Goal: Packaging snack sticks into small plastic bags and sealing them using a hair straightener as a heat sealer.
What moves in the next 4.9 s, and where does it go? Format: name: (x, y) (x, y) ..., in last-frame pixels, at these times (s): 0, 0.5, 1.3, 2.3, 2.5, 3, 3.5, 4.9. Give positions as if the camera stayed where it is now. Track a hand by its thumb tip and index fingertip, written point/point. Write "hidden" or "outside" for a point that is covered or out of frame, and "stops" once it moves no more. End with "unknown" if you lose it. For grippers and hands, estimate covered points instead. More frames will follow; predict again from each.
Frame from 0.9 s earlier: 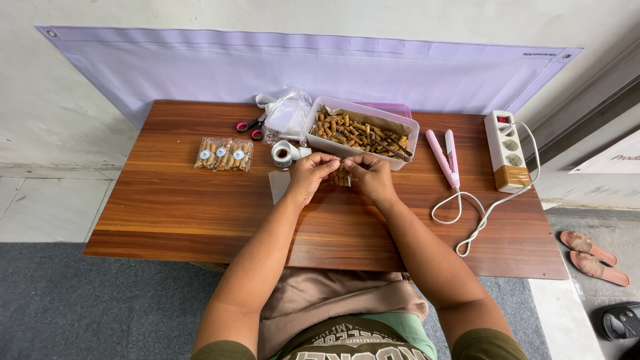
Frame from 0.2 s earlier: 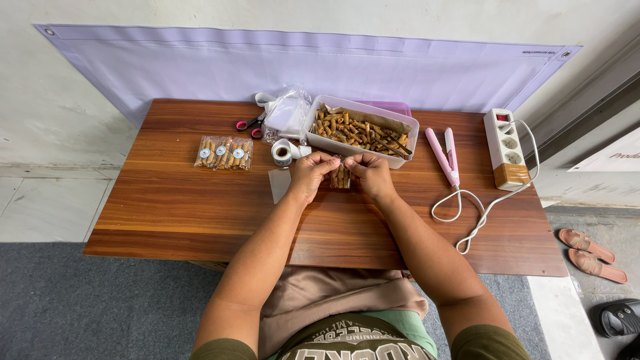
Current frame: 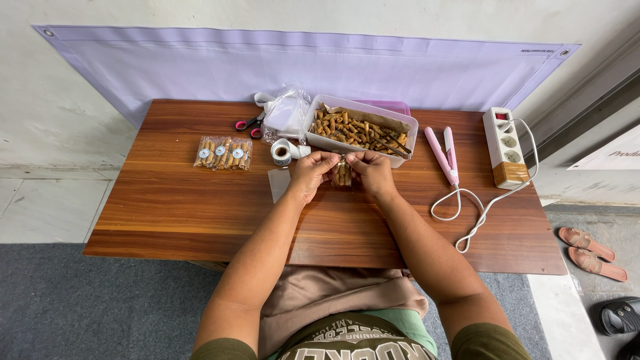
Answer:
small clear bag of snack sticks: (342, 172) (339, 170) (345, 165) (345, 157) stops
left hand: (339, 159)/(337, 156) (336, 162)/(334, 156) (337, 168)/(337, 158) (337, 167)/(337, 156) (337, 168)/(336, 156) (336, 168)/(336, 157) (336, 167)/(334, 154) (316, 153)/(317, 149)
right hand: (347, 156)/(347, 159) (343, 172)/(347, 164) (351, 167)/(352, 161) (351, 163)/(351, 157) (351, 165)/(351, 161) (351, 163)/(351, 158) (350, 165)/(351, 163) (362, 187)/(370, 190)

